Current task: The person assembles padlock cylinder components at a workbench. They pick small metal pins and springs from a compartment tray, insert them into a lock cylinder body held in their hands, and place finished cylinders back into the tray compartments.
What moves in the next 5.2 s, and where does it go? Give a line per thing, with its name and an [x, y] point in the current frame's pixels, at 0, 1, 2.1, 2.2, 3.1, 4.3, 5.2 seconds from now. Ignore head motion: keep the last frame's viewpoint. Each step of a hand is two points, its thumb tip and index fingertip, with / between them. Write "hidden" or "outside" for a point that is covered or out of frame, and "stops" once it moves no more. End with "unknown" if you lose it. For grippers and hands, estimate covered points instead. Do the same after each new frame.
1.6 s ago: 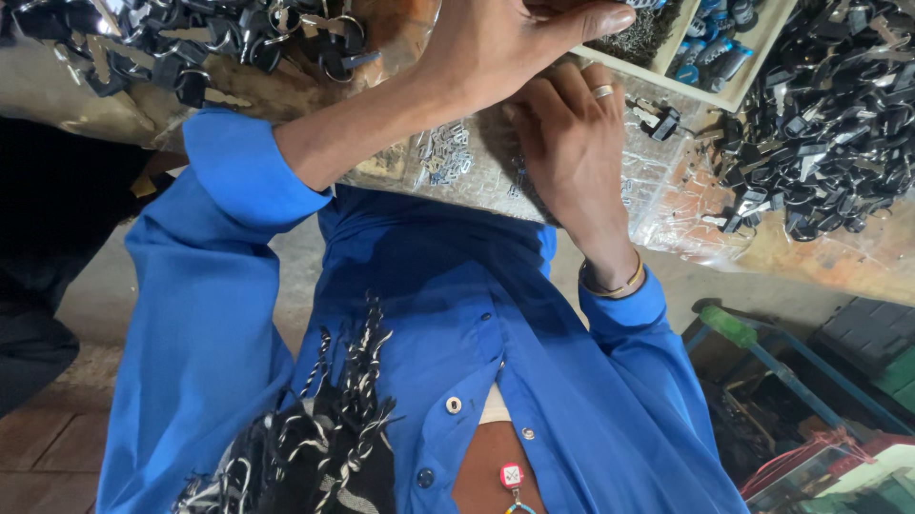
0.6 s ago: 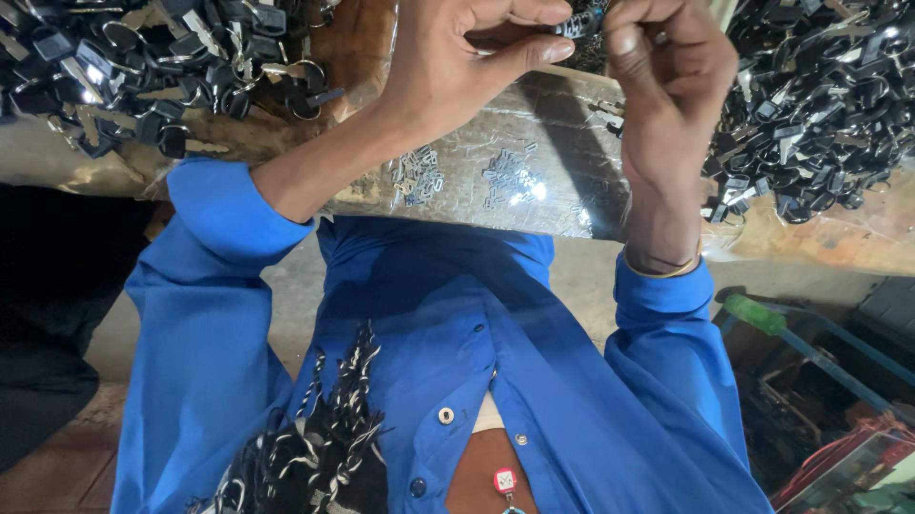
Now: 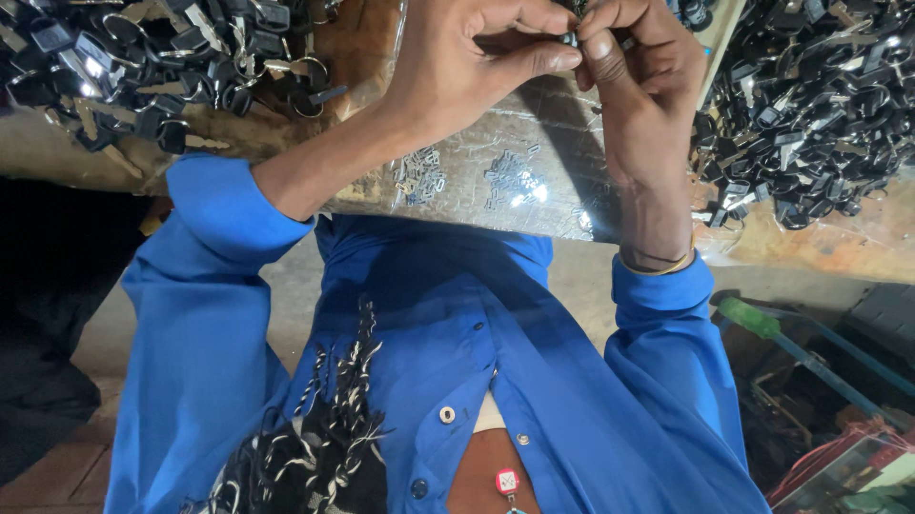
metal lock cylinder with blue cap: [573, 31] [613, 19] [548, 11] [558, 5] outside outside [540, 10]
left hand: [562, 63]/[563, 26] [592, 33]/[603, 1] [537, 22]/outside [537, 24]/[541, 0] [542, 13]/outside [538, 15]/outside [527, 27]/[528, 8]
right hand: [585, 34]/[585, 41] outside [573, 20]/outside outside outside outside [552, 6]/outside

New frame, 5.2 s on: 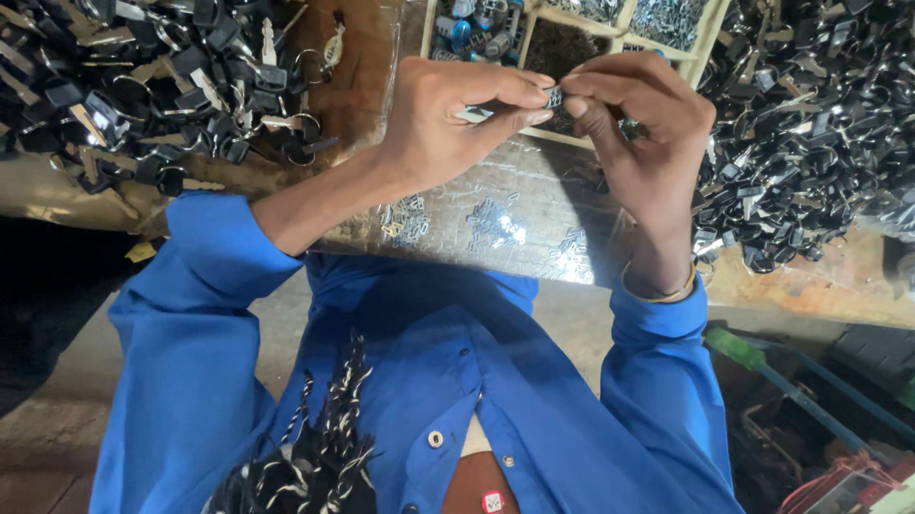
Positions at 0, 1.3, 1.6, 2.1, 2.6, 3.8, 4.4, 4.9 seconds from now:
metal lock cylinder with blue cap: [552, 97] [500, 279] [447, 320] [405, 315] [417, 308] stops
left hand: [538, 112]/[539, 95] [479, 281]/[478, 274] [437, 330]/[430, 317] [397, 323]/[391, 311] [410, 319]/[405, 307] [416, 316]/[409, 304] [420, 315]/[413, 304] [413, 318]/[405, 305]
right hand: [564, 93]/[569, 84] [591, 255]/[608, 230] [548, 291]/[575, 314] [449, 316]/[463, 302] [467, 315]/[470, 307] [458, 315]/[470, 299] [474, 313]/[478, 315] [442, 322]/[443, 316]

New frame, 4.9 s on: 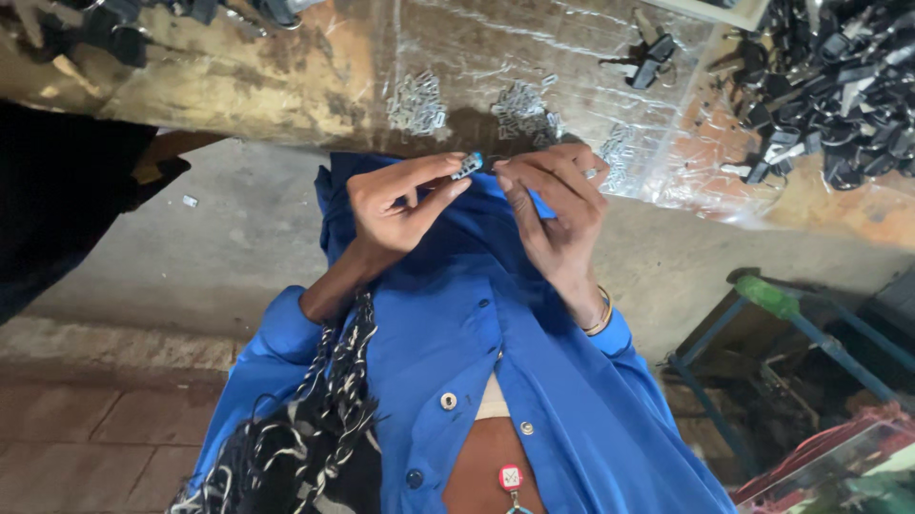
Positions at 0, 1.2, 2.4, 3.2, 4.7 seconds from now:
metal lock cylinder with blue cap: [467, 166] [388, 168] [381, 164] [459, 180] [472, 182]
left hand: [460, 185]/[452, 163] [385, 189]/[372, 169] [374, 185]/[363, 166] [441, 202]/[442, 187] [459, 201]/[456, 180]
right hand: [501, 181]/[505, 168] [435, 184]/[429, 175] [429, 182]/[422, 166] [463, 203]/[478, 197] [506, 204]/[513, 199]

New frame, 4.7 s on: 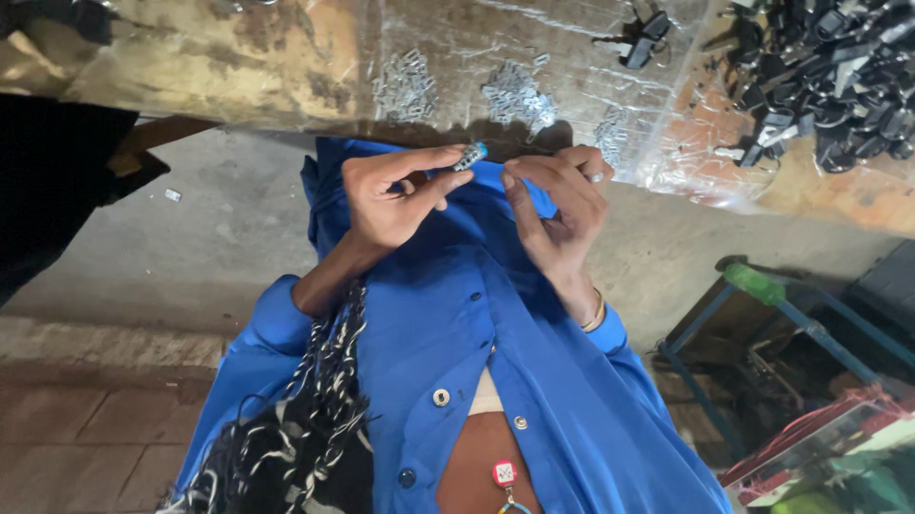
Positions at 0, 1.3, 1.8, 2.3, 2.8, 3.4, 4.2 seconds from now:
metal lock cylinder with blue cap: [470, 156] [480, 155] [481, 155] [488, 161] [479, 154] stops
left hand: [458, 176]/[454, 154] [467, 176]/[464, 155] [467, 178]/[464, 153] [475, 178]/[471, 159] [468, 173]/[466, 150] [465, 174]/[458, 151] [458, 182]/[464, 169]
right hand: [507, 177]/[513, 172] [565, 178]/[595, 144] [500, 179]/[509, 166] [556, 155]/[566, 140] [541, 180]/[580, 140] [538, 185]/[550, 178] [479, 181]/[502, 153]

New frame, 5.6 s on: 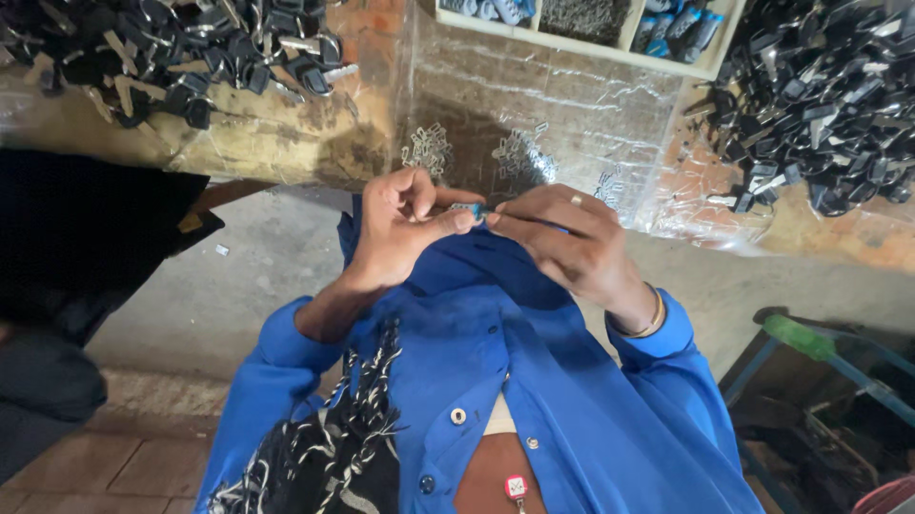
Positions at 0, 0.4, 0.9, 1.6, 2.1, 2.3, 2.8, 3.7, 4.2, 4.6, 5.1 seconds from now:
metal lock cylinder with blue cap: [469, 211] [490, 259] hidden hidden hidden hidden hidden hidden hidden hidden hidden
metal lock cylinder with blue cap: hidden hidden hidden hidden hidden hidden [711, 33] outside outside outside outside
bunch of black-headed keys: hidden hidden hidden hidden hidden hidden [766, 173] [692, 103] [647, 61] stops
left hand: [467, 221]/[423, 215] [478, 263]/[438, 246] [478, 273]/[463, 253] [614, 69]/[617, 46] [660, 68]/[649, 48] [671, 58]/[665, 38] [642, 40]/[656, 40] outside outside outside outside
right hand: [516, 247]/[497, 223] [542, 290]/[514, 269] [895, 155]/outside [793, 163]/[800, 156] [746, 157]/[771, 141] [743, 138]/[772, 107] [828, 137]/[834, 160] [641, 88]/[656, 68] outside outside outside

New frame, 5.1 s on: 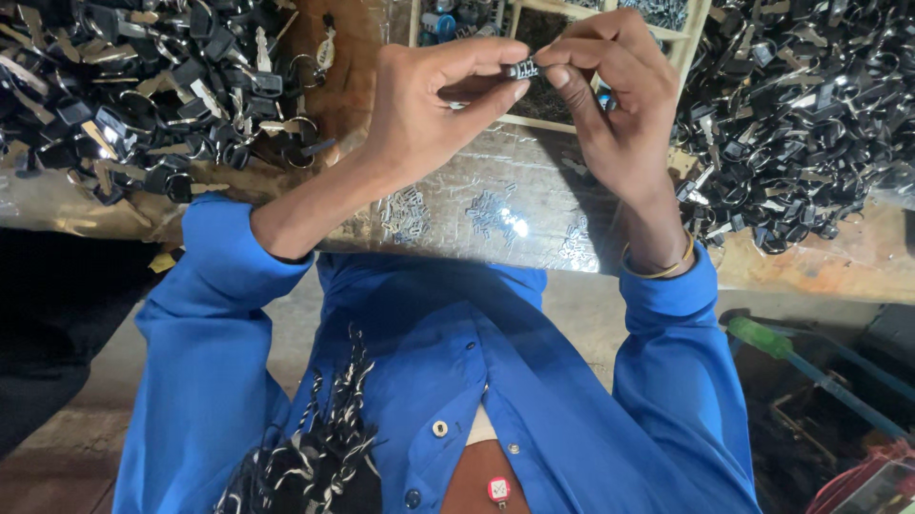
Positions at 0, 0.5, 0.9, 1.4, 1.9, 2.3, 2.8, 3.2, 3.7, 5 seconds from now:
metal lock cylinder with blue cap: [522, 69] [523, 76] [533, 72] [534, 72] [530, 75] [530, 85] [540, 79] [539, 76] [543, 79] [535, 77]
left hand: [519, 85]/[521, 44] [523, 95]/[524, 62] [523, 92]/[524, 61] [516, 84]/[525, 55] [523, 94]/[527, 63] stops
right hand: [548, 67]/[551, 59] [537, 83]/[543, 61] [556, 87]/[557, 55] [579, 66]/[581, 61] [558, 72]/[568, 65] [551, 78]/[563, 77] [568, 70]/[577, 62] [573, 88]/[577, 77] [581, 114]/[567, 90] [556, 78]/[564, 76]

